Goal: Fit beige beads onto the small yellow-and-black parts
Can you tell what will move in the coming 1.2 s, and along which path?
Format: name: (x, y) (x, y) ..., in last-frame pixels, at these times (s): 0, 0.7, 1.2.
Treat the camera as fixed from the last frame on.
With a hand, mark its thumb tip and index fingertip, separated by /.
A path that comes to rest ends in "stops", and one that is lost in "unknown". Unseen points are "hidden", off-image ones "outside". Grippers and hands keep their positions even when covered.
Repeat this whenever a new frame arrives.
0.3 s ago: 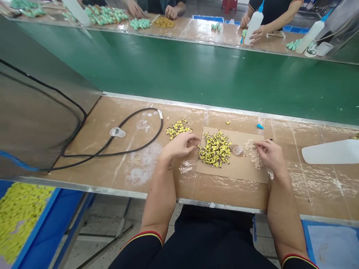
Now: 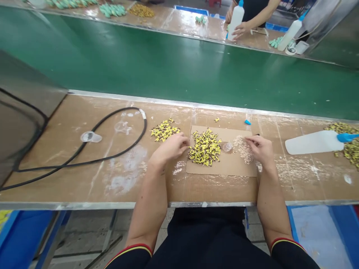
small yellow-and-black part: hidden (201, 146) (207, 153)
beige bead: hidden (249, 142) (229, 149)
left hand: (186, 147)/(188, 149) (199, 142)/(203, 148) (212, 147)/(209, 152)
right hand: (246, 140)/(244, 140) (249, 145)/(251, 144) (230, 154)/(227, 153)

